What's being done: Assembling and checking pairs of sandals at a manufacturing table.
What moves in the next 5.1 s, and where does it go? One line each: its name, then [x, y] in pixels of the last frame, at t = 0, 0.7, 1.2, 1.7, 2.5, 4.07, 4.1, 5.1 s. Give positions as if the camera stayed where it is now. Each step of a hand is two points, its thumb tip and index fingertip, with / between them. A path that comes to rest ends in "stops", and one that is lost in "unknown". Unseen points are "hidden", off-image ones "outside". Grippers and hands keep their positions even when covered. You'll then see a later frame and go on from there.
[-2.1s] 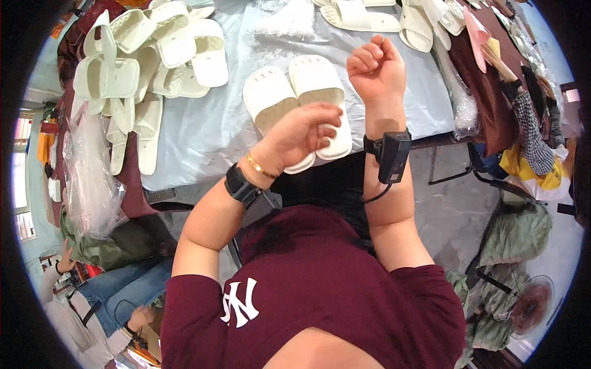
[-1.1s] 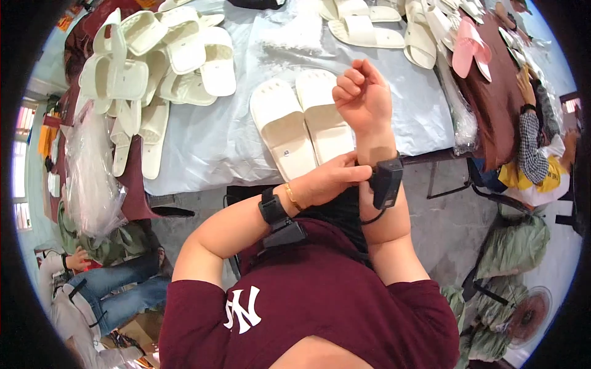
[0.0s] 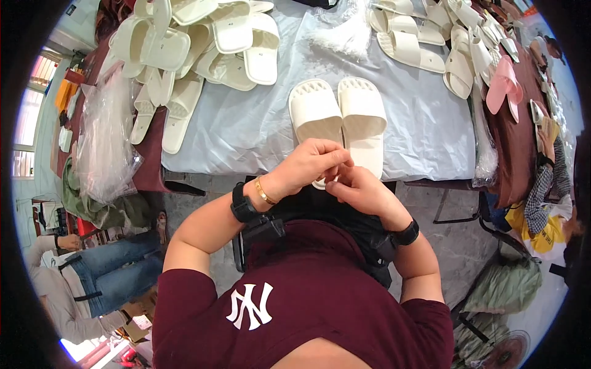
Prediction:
thin clear plastic tie: [338, 173] [326, 161] [325, 149] [304, 122] [307, 119] [308, 127] [307, 127] [351, 118]
left hand: [348, 156]/[351, 166] [296, 128]/[301, 137] [279, 111]/[287, 118] [286, 95]/[289, 100] [300, 89]/[287, 96] [296, 101]/[286, 103] [296, 101]/[287, 103] [352, 85]/[349, 84]
right hand: [331, 183]/[332, 186] [357, 184]/[353, 194] [373, 181]/[366, 188] [331, 145]/[324, 150] [326, 140]/[318, 144] [321, 150]/[313, 153] [322, 150]/[314, 153] [353, 163]/[353, 158]

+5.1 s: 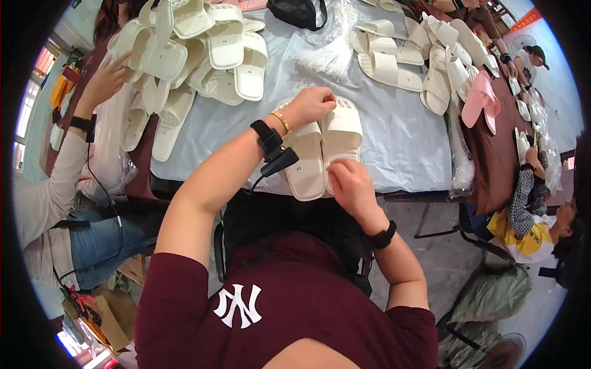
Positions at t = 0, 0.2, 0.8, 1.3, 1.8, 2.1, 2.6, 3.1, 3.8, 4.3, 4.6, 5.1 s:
thin clear plastic tie: [332, 135] [342, 122] [341, 109] [340, 99] [334, 96] [334, 98] [332, 102] [330, 104] [332, 108] [335, 106] [336, 109] [333, 104]
left hand: [334, 104]/[331, 103] [343, 103]/[341, 103] [336, 100]/[334, 101] [334, 100]/[336, 101] [327, 94]/[330, 95] [326, 99]/[329, 99] [327, 99]/[330, 103] [325, 102]/[327, 107] [328, 105]/[329, 108] stops
right hand: [332, 176]/[332, 172] [342, 154]/[342, 149] [332, 154]/[331, 147] [340, 109]/[343, 92] [341, 102]/[339, 97] [340, 103]/[339, 101] [337, 105]/[337, 104] [335, 109]/[335, 107] [334, 112]/[335, 111] [338, 110]/[338, 109] [338, 111]/[338, 110] [335, 108]/[335, 105]

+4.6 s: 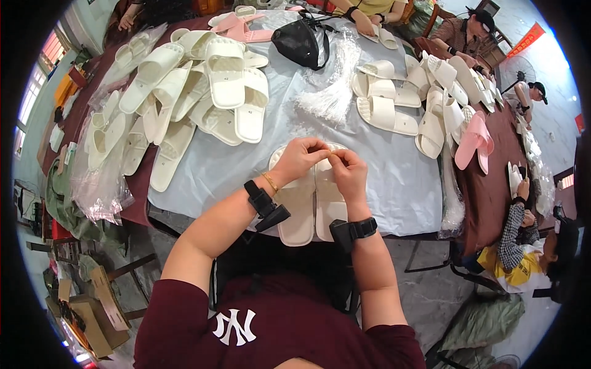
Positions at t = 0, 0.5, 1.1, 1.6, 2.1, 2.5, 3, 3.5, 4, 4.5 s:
white slide sandal: [295, 198] [295, 198] [295, 198] [295, 198] [295, 198] [295, 198] [295, 198] [292, 196] [293, 194] [325, 196]
white slide sandal: [330, 196] [330, 196] [330, 196] [330, 196] [330, 196] [330, 196] [330, 196] [335, 184] [334, 184] [358, 178]
left hand: [326, 153]/[326, 152] [325, 149]/[323, 147] [322, 157]/[321, 156] [325, 199]/[332, 183] outside outside outside outside outside [293, 240]/[295, 236]
right hand: [332, 155]/[332, 154] [329, 152]/[330, 149] [326, 159]/[329, 156] [337, 156]/[338, 148] [337, 185]/[338, 177] [327, 193]/[328, 185] [313, 194]/[321, 189] [304, 191]/[320, 191] [307, 186]/[320, 189] [346, 186]/[350, 182]

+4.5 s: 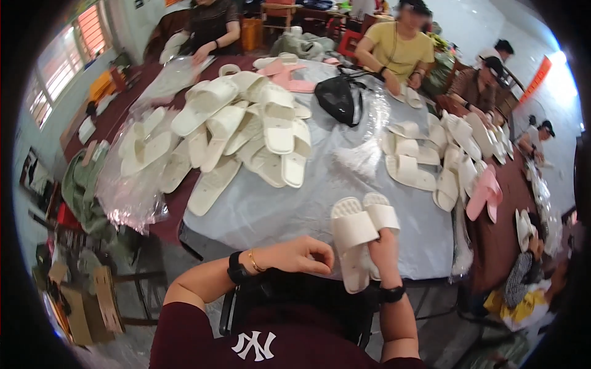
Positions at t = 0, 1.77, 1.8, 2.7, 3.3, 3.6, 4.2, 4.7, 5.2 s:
white slide sandal: [352, 242] [243, 123] stops
white slide sandal: [381, 227] [253, 92] stops
pink slide sandal: [480, 192] [491, 192] [493, 193] [328, 216] [312, 215] [323, 232] [305, 213] [311, 227] [317, 223]
pink slide sandal: [493, 196] [498, 194] [500, 195] [332, 231] [331, 235] [345, 246] [357, 232] [352, 233] [352, 233]
left hand: [327, 275]/[329, 272] [305, 235]/[305, 235] [305, 235]/[305, 235] [307, 222]/[312, 209] [294, 223]/[299, 210] [307, 242]/[315, 229] [297, 221]/[300, 210] [297, 230]/[286, 224] [315, 229]/[315, 200]
right hand: [370, 234]/[373, 231] [487, 207]/[483, 211] [489, 207]/[486, 211] [306, 261]/[307, 264] [350, 238]/[360, 228] [352, 241]/[360, 234] [369, 233]/[373, 229] [375, 211]/[379, 199] [371, 202]/[370, 203]

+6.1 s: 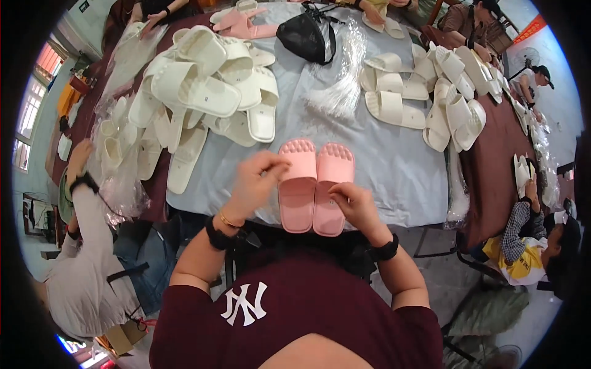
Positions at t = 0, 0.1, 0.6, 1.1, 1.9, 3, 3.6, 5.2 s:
thin clear plastic tie: [310, 180] [308, 178] [306, 195] [292, 167] [319, 174] [329, 172] [332, 171] [332, 151]
left hand: [288, 172]/[290, 167] [277, 164]/[279, 158] [272, 160]/[274, 157] [278, 143]/[272, 148] [293, 126]/[291, 125] [333, 154]/[332, 153] [334, 154]/[336, 153] [328, 147]/[328, 149]
right hand: [333, 196]/[333, 192] [336, 198]/[337, 195] [341, 232]/[343, 234] [309, 188]/[312, 189] [353, 206]/[355, 205] [323, 205]/[323, 199] [331, 196]/[331, 189] [335, 153]/[334, 151]

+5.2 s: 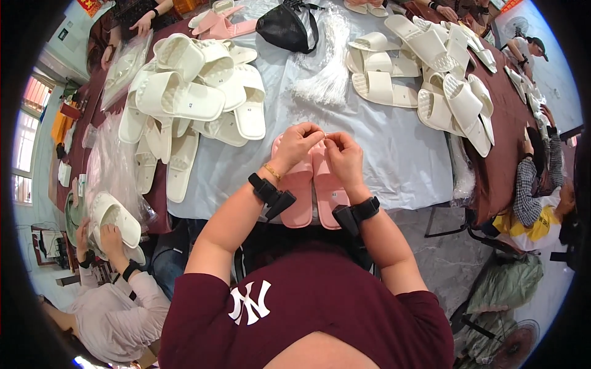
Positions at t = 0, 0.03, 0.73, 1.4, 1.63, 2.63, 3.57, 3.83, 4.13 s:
left hand: [321, 135]/[321, 137] [321, 135]/[321, 137] [321, 136]/[320, 142] [320, 137]/[321, 142] [322, 138]/[321, 143] [328, 140]/[323, 140] [315, 141]/[311, 140] [310, 142]/[301, 132] [322, 186]/[310, 173]
right hand: [328, 140]/[327, 139] [328, 140]/[327, 139] [326, 141]/[326, 139] [327, 142]/[326, 139] [328, 143]/[327, 139] [332, 140]/[330, 141] [338, 138]/[339, 132] [349, 149]/[354, 135] [342, 153]/[347, 135]

